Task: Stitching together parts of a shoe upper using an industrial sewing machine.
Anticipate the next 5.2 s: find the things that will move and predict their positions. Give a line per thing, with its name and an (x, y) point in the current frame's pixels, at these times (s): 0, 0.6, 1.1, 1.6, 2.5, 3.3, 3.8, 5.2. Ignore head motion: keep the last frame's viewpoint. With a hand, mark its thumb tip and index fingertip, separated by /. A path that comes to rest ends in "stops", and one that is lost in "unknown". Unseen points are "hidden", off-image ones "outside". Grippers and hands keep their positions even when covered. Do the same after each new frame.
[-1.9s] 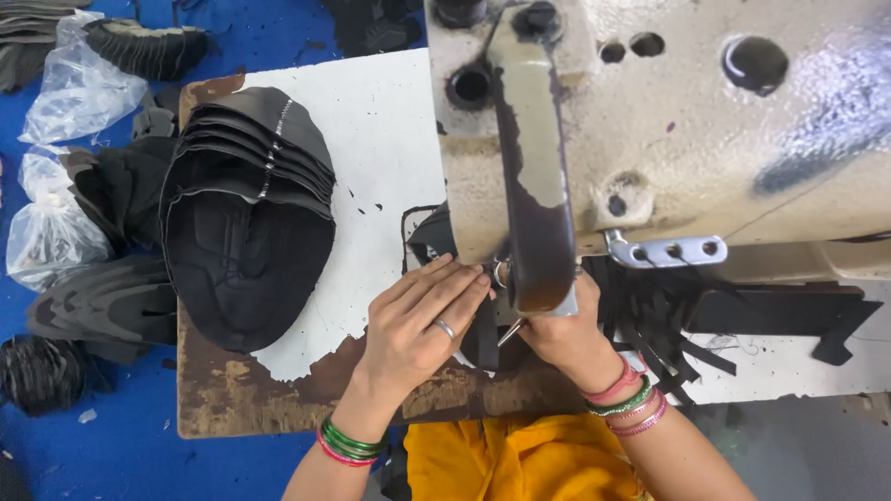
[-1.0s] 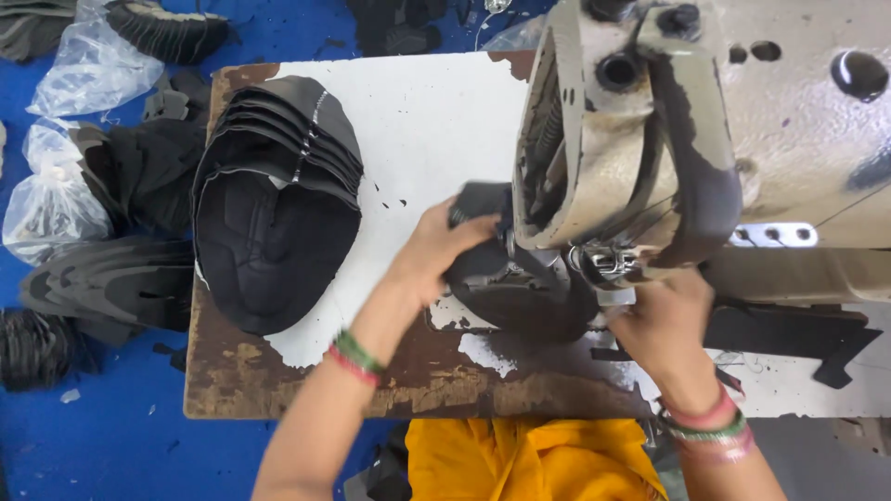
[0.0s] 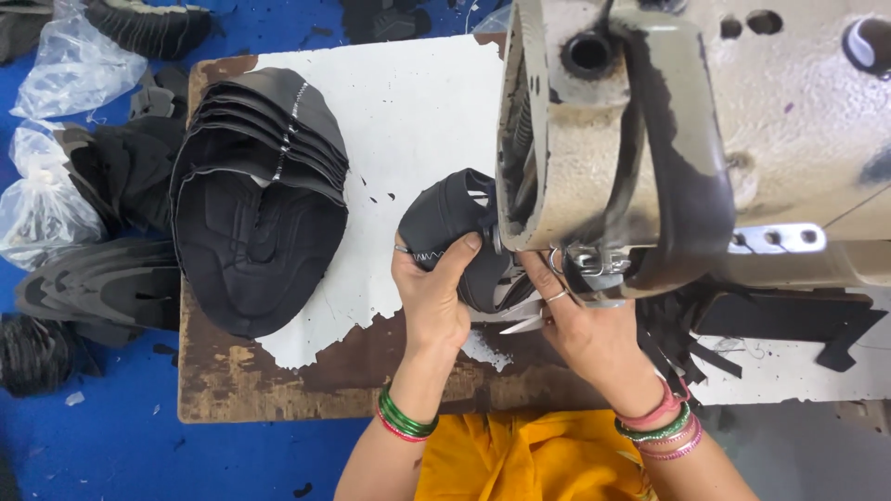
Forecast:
black shoe upper: (459, 239) (484, 265) (498, 284) (499, 278) (491, 257) (475, 240) (467, 230) (457, 153)
black shoe upper: (258, 250) (258, 250) (258, 250) (258, 250) (258, 250) (258, 250) (258, 250) (227, 277)
metal thread snips: (523, 320) (555, 405) (524, 388) (533, 382) (532, 368) (532, 349) (539, 335) hidden
left hand: (476, 238)/(445, 210) (450, 287)/(453, 278) (480, 317)/(478, 294) (482, 310)/(482, 294) (478, 289)/(476, 275) (477, 269)/(470, 245) (478, 261)/(458, 258) (274, 201)/(271, 199)
right hand: (555, 304)/(524, 247) (581, 330)/(558, 310) (547, 332)/(525, 313) (559, 350)/(531, 299) (555, 346)/(534, 285) (554, 313)/(533, 268) (563, 299)/(533, 253) (572, 323)/(565, 315)

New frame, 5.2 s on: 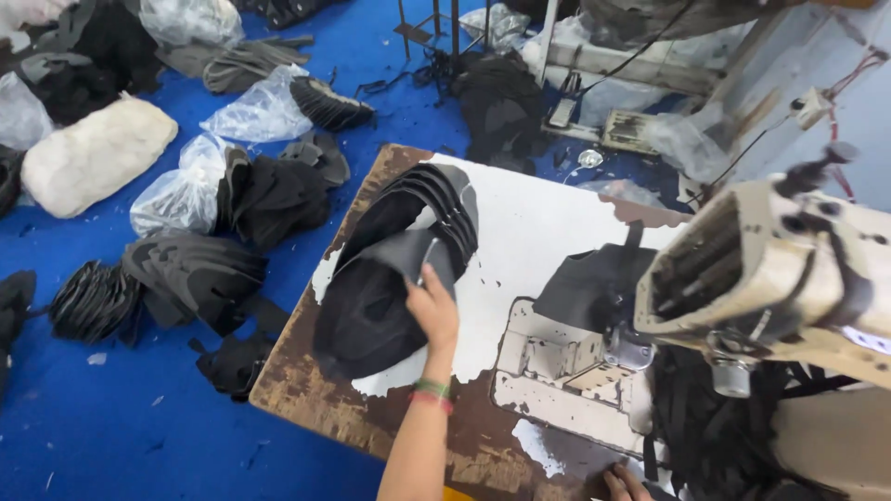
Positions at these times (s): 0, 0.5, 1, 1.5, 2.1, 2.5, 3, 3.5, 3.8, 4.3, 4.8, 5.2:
black shoe upper: (376, 306) (575, 494) (620, 398) (606, 388) (594, 384) (611, 384) (611, 384) (611, 384) (611, 384) (611, 384) (604, 366) (597, 370)
metal thread snips: hidden outside hidden hidden hidden hidden hidden (701, 388) (819, 433) outside (614, 435) (613, 444)
black fabric strip: hidden hidden hidden hidden hidden hidden hidden hidden (745, 462) (617, 401) (606, 385) (612, 381)
left hand: (427, 266)/(418, 264) outside (597, 353)/(594, 354) (589, 337)/(590, 335) (601, 324)/(600, 320) (633, 244)/(613, 231) (631, 227)/(622, 218) (624, 230)/(623, 225) (636, 384)/(637, 368) (603, 406)/(587, 399) (594, 376)/(589, 370) (598, 365)/(589, 367)
right hand: (613, 479)/(607, 468) outside/(620, 499) (653, 382)/(657, 369) (643, 370)/(655, 345) (664, 397)/(716, 337) (769, 394)/(762, 371) (691, 327)/(683, 292) (696, 394)/(713, 395) (756, 429)/(770, 409) (664, 452)/(691, 415) (629, 407)/(626, 376) (631, 416)/(628, 387)

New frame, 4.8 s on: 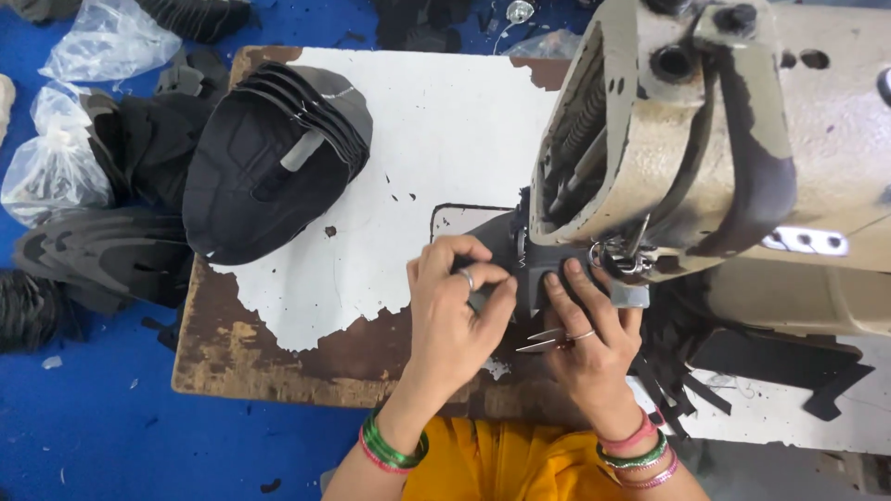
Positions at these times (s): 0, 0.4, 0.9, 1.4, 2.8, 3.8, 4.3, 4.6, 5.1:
black shoe upper: (529, 264) (523, 270) (512, 268) (504, 255) (502, 257) (501, 250) (500, 236) (504, 272) (511, 278)
metal thread snips: (543, 341) (543, 349) (534, 344) (533, 337) (539, 335) (556, 336) (549, 315) (543, 326) (546, 327)
black fabric strip: (523, 295) (532, 287) (529, 301) (524, 343) (510, 321) (528, 336) (540, 306) (547, 289) (557, 262)
left hand: (510, 287)/(504, 282) (514, 272)/(504, 277) (520, 268)/(500, 273) (515, 268)/(495, 218) (513, 254)/(497, 200) (522, 305)/(534, 302) (529, 276)/(538, 270) (478, 242)/(504, 246) (499, 236)/(493, 218)
right hand: (558, 306)/(549, 276) (562, 313)/(554, 285) (561, 322)/(547, 276) (563, 319)/(534, 264) (570, 319)/(536, 264) (563, 297)/(554, 271) (557, 308)/(560, 277) (557, 312)/(562, 286) (657, 306)/(652, 275)

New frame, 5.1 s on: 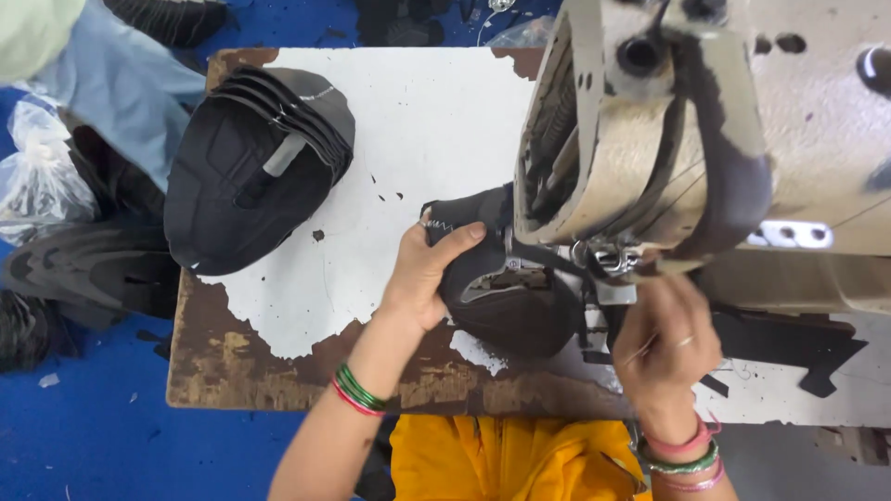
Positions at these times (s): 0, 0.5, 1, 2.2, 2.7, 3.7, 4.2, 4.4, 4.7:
black shoe upper: (501, 276) (475, 252) (470, 241) (507, 279) (489, 256) (468, 208) (469, 176) stops
stack of black shoe uppers: (259, 167) (259, 167) (259, 167) (259, 167) (259, 167) (259, 167) (259, 167) (251, 156) (290, 212)
metal thread snips: (538, 323) (540, 325) (541, 325) (526, 367) (528, 335) (539, 292) hidden hidden hidden
left hand: (485, 235)/(479, 216) (490, 253)/(461, 224) (483, 244)/(457, 216) (496, 314)/(486, 297) (493, 286)/(482, 273) (489, 250)/(476, 255) (314, 163)/(289, 165) (287, 80)/(226, 95) (337, 201)/(309, 193)
right hand: (647, 297)/(641, 268) (575, 312)/(534, 254) (568, 317)/(534, 256) (550, 351)/(531, 297) (552, 328)/(536, 267) (565, 288)/(545, 246) (573, 345)/(563, 326) unknown

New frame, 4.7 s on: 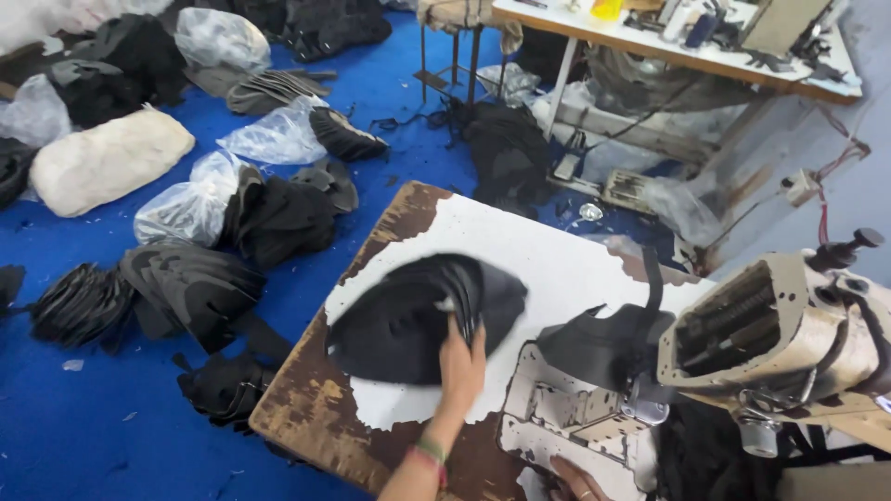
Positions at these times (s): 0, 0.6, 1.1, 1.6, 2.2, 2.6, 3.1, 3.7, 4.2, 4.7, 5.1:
black shoe upper: hidden hidden outside outside (674, 461) (647, 460) (691, 469) stops
stack of black shoe uppers: (422, 320) (345, 399) (368, 389) stops
metal thread snips: hidden hidden hidden hidden hidden hidden hidden hidden hidden (822, 497) outside
left hand: (481, 327)/(456, 313) (384, 397)/(386, 383) unknown

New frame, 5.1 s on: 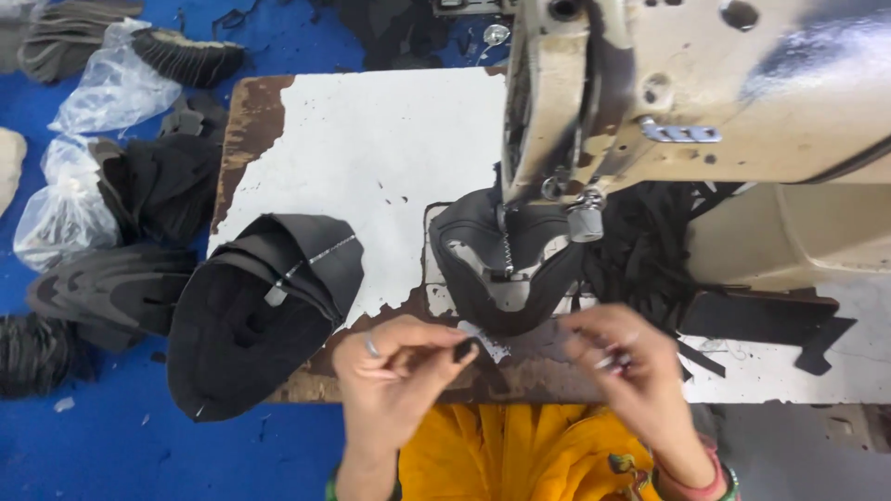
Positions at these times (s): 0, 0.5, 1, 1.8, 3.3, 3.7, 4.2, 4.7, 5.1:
black shoe upper: (504, 257) (500, 247) (506, 233) (485, 236) (477, 232) (485, 228) (484, 244) (488, 245) (488, 262)
metal thread snips: (613, 360) (526, 301) (524, 308) (507, 302) (528, 309) (534, 294) (520, 291) (524, 291) (538, 291)
black fabric strip: (484, 365) (479, 276) (501, 258) (497, 270) (501, 286) hidden hidden hidden (502, 270)
left hand: (464, 342)/(464, 327) (482, 250)/(474, 250) (491, 239)/(482, 244) (488, 232)/(456, 193) (488, 261)/(495, 248) (493, 265)/(500, 252) (485, 246)/(494, 235) (484, 241)/(492, 231) (484, 191)/(489, 168)
right hand: (572, 352)/(566, 325) (537, 270)/(521, 240) (538, 267)/(522, 242) (536, 286)/(505, 231) (525, 259)/(514, 243) (531, 257)/(515, 232) (513, 255)/(523, 234) (516, 258)/(523, 242) (531, 265)/(529, 250)

